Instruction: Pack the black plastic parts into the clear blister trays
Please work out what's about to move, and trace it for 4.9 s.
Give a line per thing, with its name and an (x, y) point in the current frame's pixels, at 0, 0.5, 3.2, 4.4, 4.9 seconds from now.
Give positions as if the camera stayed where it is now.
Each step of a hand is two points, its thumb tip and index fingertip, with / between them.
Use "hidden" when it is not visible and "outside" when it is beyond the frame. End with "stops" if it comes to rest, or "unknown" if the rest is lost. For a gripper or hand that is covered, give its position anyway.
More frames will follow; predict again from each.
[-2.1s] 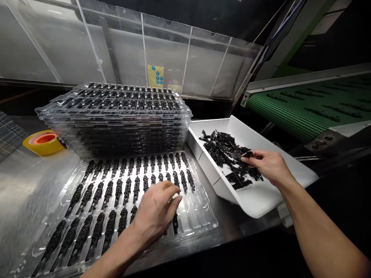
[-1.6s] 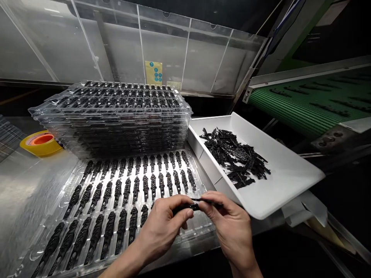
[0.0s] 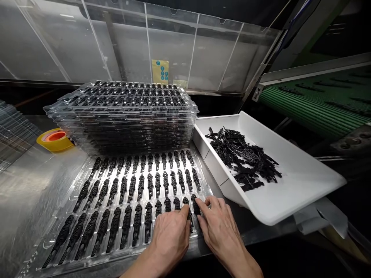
clear blister tray filled with black parts: (132, 205) (132, 205) (132, 205) (111, 217) (118, 138)
left hand: (186, 222)/(189, 211) (178, 216)/(180, 216) (43, 223)/(54, 219) outside/(20, 237) unknown
right hand: (203, 215)/(195, 203) (242, 178)/(241, 174) unknown

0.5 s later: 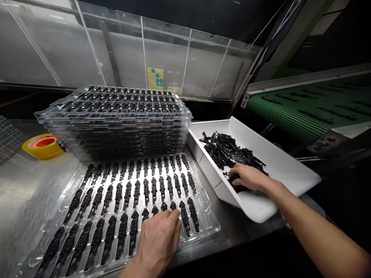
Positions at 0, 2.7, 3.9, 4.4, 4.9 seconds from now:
clear blister tray filled with black parts: (128, 211) (128, 211) (108, 222) (115, 143) (119, 93)
left hand: (175, 218)/(177, 219) (30, 235)/(42, 230) outside/(2, 252) unknown

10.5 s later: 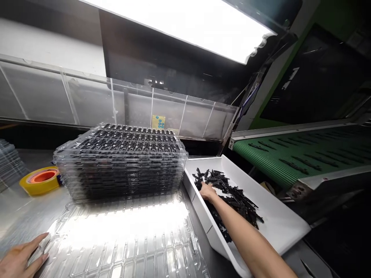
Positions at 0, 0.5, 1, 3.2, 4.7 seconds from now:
handful of black plastic parts: (204, 185) (233, 178) (111, 253) (74, 249) (74, 249)
black plastic part: hidden hidden hidden (54, 238) (71, 218)
right hand: (199, 189)/(202, 187) (229, 176)/(232, 177) (111, 241)/(108, 221) unknown

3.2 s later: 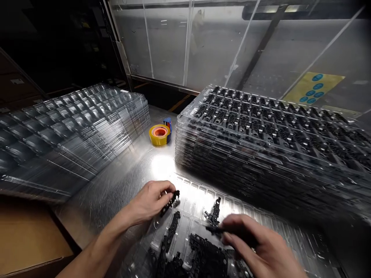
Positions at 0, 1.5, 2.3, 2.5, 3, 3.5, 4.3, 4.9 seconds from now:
black plastic part: (170, 202) (184, 193) stops
black plastic part: hidden (173, 189) (174, 191) (176, 192) (184, 193) stops
black plastic part: hidden (214, 209) (191, 195) (191, 198) (200, 201) stops
black plastic part: hidden hidden hidden hidden (213, 240) (222, 245) (222, 211) (207, 207)
left hand: (170, 200)/(177, 204) (164, 187)/(172, 189) (176, 182)/(178, 188) (176, 187)/(178, 187) (180, 262)/(181, 251) unknown

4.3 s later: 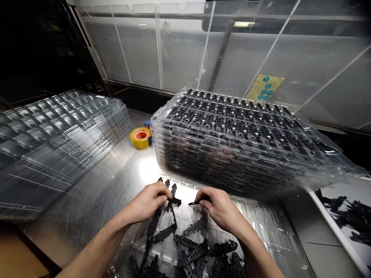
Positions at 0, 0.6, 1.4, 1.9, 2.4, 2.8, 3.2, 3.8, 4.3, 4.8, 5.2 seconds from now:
black plastic part: (173, 201) (175, 196) (180, 196) stops
black plastic part: (199, 202) (187, 201) (188, 191) (187, 196) stops
black plastic part: hidden hidden hidden (191, 209) (195, 199) stops
black plastic part: hidden hidden hidden hidden hidden hidden hidden hidden (210, 224) (211, 206) (213, 206)
left hand: (166, 198)/(172, 201) (165, 202)/(175, 204) (170, 213)/(173, 217) (188, 214)/(191, 220) (167, 199)/(172, 194) (171, 194)/(177, 191) (181, 199)/(184, 199) (176, 196)/(183, 195) (165, 224)/(172, 227) (174, 202)/(178, 201) (159, 231)/(163, 235)
right hand: (201, 199)/(196, 200) (188, 197)/(183, 190) (184, 200)/(180, 199) (197, 211)/(192, 204) (199, 193)/(197, 189) (202, 201)/(197, 190) (196, 200)/(195, 194) (199, 206)/(197, 201) (225, 229)/(214, 225) (213, 195)/(210, 197) (216, 203)/(212, 199)

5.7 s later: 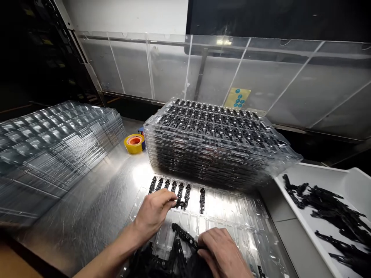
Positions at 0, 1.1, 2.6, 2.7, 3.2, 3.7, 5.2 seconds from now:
black plastic part: (180, 204) (200, 198) stops
black plastic part: hidden (205, 241) (215, 201) stops
black plastic part: hidden hidden hidden hidden (211, 255) (220, 233) (214, 230)
black plastic part: hidden hidden hidden hidden (232, 261) (261, 243) (244, 207)
left hand: (172, 199)/(177, 202) (195, 237)/(199, 240) (212, 217)/(211, 220) (215, 239)/(210, 236) (203, 260)/(218, 260) (214, 239)/(212, 234) (211, 228)/(214, 232)
right hand: (204, 246)/(200, 247) (235, 204)/(232, 204) (223, 196)/(219, 195) (226, 198)/(222, 199) (242, 270)/(235, 256) (275, 258)/(269, 256) (258, 219)/(247, 214)

